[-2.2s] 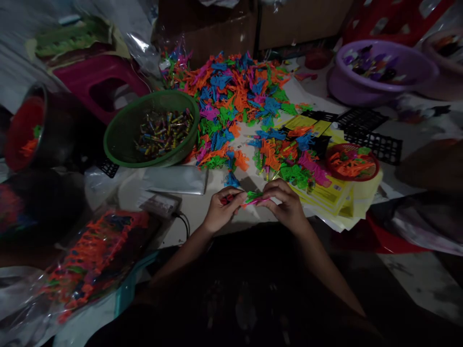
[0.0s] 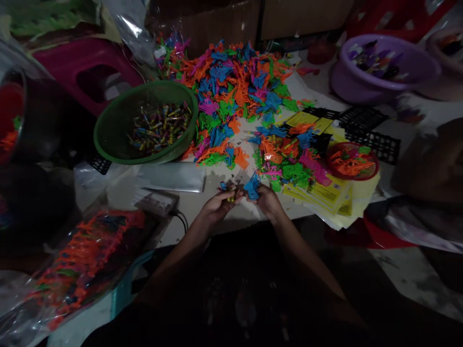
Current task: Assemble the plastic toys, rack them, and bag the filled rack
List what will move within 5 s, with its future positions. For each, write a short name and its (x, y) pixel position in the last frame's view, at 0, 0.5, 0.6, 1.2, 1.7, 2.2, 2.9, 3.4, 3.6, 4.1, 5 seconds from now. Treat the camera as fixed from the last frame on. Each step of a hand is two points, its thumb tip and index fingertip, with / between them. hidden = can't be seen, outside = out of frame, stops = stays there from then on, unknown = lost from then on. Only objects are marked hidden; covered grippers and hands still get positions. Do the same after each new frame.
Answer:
orange plastic toy figure: (241, 158) (241, 158) (241, 158) (241, 158) (241, 158) (242, 186) (251, 186) (253, 185) hidden hidden hidden
blue plastic toy figure: (230, 154) (230, 154) (230, 154) (230, 154) (230, 154) (230, 154) (230, 154) (230, 154) (230, 154) (231, 160) (269, 179)
bunch of small multicolored toy sticks: (230, 194) (229, 193) (229, 191) (231, 193) (217, 183) (220, 188) (230, 192) (234, 197) (224, 187) (217, 190) (237, 193)
left hand: (235, 194)/(235, 188) (241, 197)/(238, 190) (242, 195)/(238, 188) (245, 195)/(240, 190) (232, 184)/(227, 179) (229, 188)/(227, 185) (241, 194)/(239, 191) (248, 197)/(245, 187) (232, 186)/(229, 179) (228, 192)/(223, 189) (249, 196)/(244, 186)
right hand: (256, 187)/(250, 184) (257, 185)/(258, 187) (257, 184)/(256, 187) (253, 185)/(252, 189) (270, 152)/(278, 144) (241, 193)/(246, 183) (251, 178)/(257, 173) (255, 178)/(259, 172) (272, 163)/(278, 157) (232, 165)/(233, 164) (260, 178)/(261, 183)

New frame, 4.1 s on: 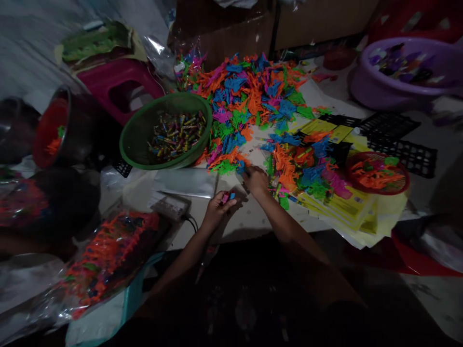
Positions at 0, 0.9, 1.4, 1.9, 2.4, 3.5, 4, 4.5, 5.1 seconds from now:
blue plastic toy figure: (242, 168) (282, 190) (273, 194) (274, 181) hidden hidden hidden hidden hidden
green plastic toy figure: (228, 168) (228, 168) (228, 168) (228, 168) (228, 168) (267, 203) hidden hidden hidden
bunch of small multicolored toy sticks: (228, 198) (248, 201) (250, 205) (241, 200) (211, 190) (248, 205) hidden hidden hidden
left hand: (238, 200)/(234, 196) (260, 205)/(255, 194) (259, 211)/(262, 206) (251, 202)/(250, 198) (220, 186)/(218, 180) (256, 212)/(252, 215) (224, 165)/(222, 158) unknown
right hand: (243, 172)/(244, 171) (272, 188)/(273, 193) (265, 191)/(267, 195) (270, 182)/(271, 184) (235, 185)/(235, 184) (255, 194)/(256, 200) (289, 171)/(312, 161) (277, 187)/(282, 180) (275, 196)/(275, 189)

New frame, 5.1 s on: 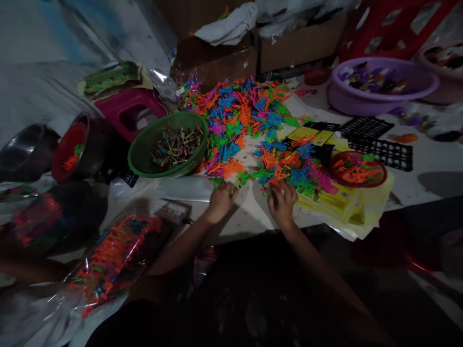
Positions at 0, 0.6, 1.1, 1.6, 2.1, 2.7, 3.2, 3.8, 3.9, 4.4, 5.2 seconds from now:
green plastic toy figure: (243, 178) (243, 178) (243, 178) (243, 178) (243, 178) (243, 178) (243, 186) (243, 194) (247, 191) (248, 188) (280, 168)
bunch of small yellow toy sticks: (233, 191) (234, 201) (232, 202) (223, 206) (217, 195) (231, 200) (213, 194) (221, 199) (222, 199) (228, 199) (223, 196)
left hand: (235, 188)/(232, 186) (236, 216)/(224, 190) (228, 211)/(228, 209) (228, 209)/(227, 211) (225, 196)/(221, 192) (236, 203)/(234, 197) (222, 190)/(221, 198) (229, 199)/(229, 198) (231, 201)/(230, 199) (240, 201)/(240, 198) (237, 197)/(233, 195)
right hand: (268, 196)/(268, 189) (254, 207)/(251, 203) (248, 201)/(244, 197) (236, 205)/(238, 201) (234, 194)/(235, 188) (238, 203)/(235, 202) (230, 193)/(232, 181) (247, 202)/(245, 196) (250, 200)/(250, 195) (247, 194)/(246, 201) (265, 173)/(273, 169)

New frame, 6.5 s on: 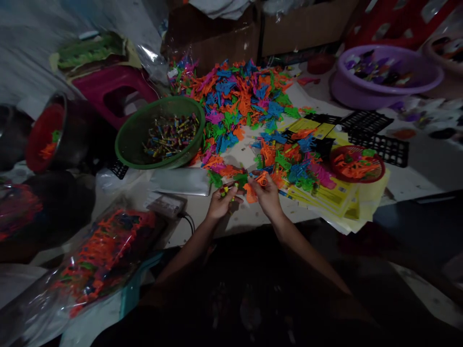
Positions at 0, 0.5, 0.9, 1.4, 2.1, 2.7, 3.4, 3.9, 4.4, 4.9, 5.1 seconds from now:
orange plastic toy figure: (254, 189) (256, 188) (268, 177) hidden hidden hidden hidden hidden hidden hidden hidden
orange plastic toy figure: (228, 171) (228, 171) (228, 171) (221, 170) (248, 187) (250, 203) (248, 202) (284, 161) hidden hidden hidden
green plastic toy figure: (216, 179) (216, 179) (216, 179) (216, 179) (216, 179) (216, 179) (216, 179) (217, 177) (232, 194) (247, 180) (244, 177)
bunch of small yellow toy sticks: (226, 192) (231, 196) (236, 194) (205, 188) (231, 195) (234, 204) hidden hidden hidden hidden hidden
left hand: (239, 188)/(238, 184) (245, 195)/(243, 188) (243, 193)/(242, 192) (218, 182)/(216, 179) (247, 195)/(243, 193) (247, 205)/(242, 209) (254, 210)/(250, 209) (221, 180)/(213, 177) unknown
right hand: (249, 179)/(252, 174) (252, 180)/(254, 179) (264, 170)/(268, 167) (232, 175)/(231, 174) (246, 177)/(247, 187) (246, 187)/(251, 195) (245, 188)/(249, 198) (275, 162)/(287, 151) (226, 205)/(233, 193) (243, 185)/(242, 189) (242, 183)/(241, 187)

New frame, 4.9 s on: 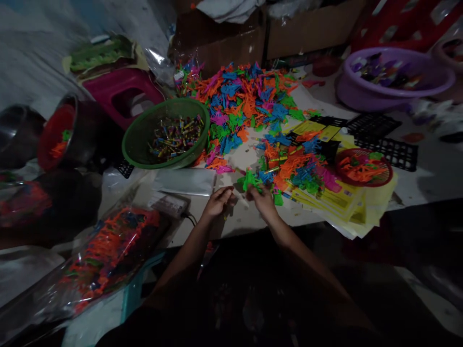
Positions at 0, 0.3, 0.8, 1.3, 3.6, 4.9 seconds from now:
left hand: (233, 190)/(234, 188) (241, 191)/(239, 186) (249, 196)/(246, 191) (209, 172)/(223, 173) (227, 177)/(229, 173) (234, 195)/(235, 197)
right hand: (248, 186)/(246, 190) (246, 184)/(245, 189) (251, 188)/(248, 192) (259, 176)/(270, 164) (277, 247)/(272, 246) (244, 193)/(235, 189)

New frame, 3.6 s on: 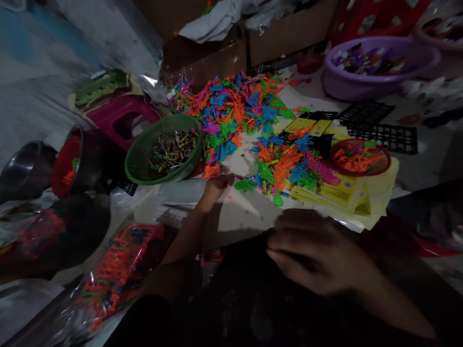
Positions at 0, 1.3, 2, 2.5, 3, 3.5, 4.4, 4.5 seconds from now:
pink plastic toy figure: hidden (228, 195) (239, 193) (240, 191) (238, 183) stops
orange plastic toy figure: (211, 172) (211, 172) (211, 172) (211, 172) (183, 191) (218, 201) (233, 218) (233, 219)
left hand: (225, 183)/(227, 179) (231, 200)/(233, 203) (232, 202)/(233, 196) (245, 208)/(242, 208) (194, 191)/(194, 188) (219, 199)/(221, 197) (239, 216)/(237, 209) (240, 219)/(239, 213)
right hand: (268, 248)/(265, 247) (240, 198)/(232, 195) (239, 193)/(242, 195) (239, 195)/(245, 200) (233, 204)/(230, 196) (229, 202)/(226, 199) (241, 203)/(240, 205) (242, 206)/(241, 210)

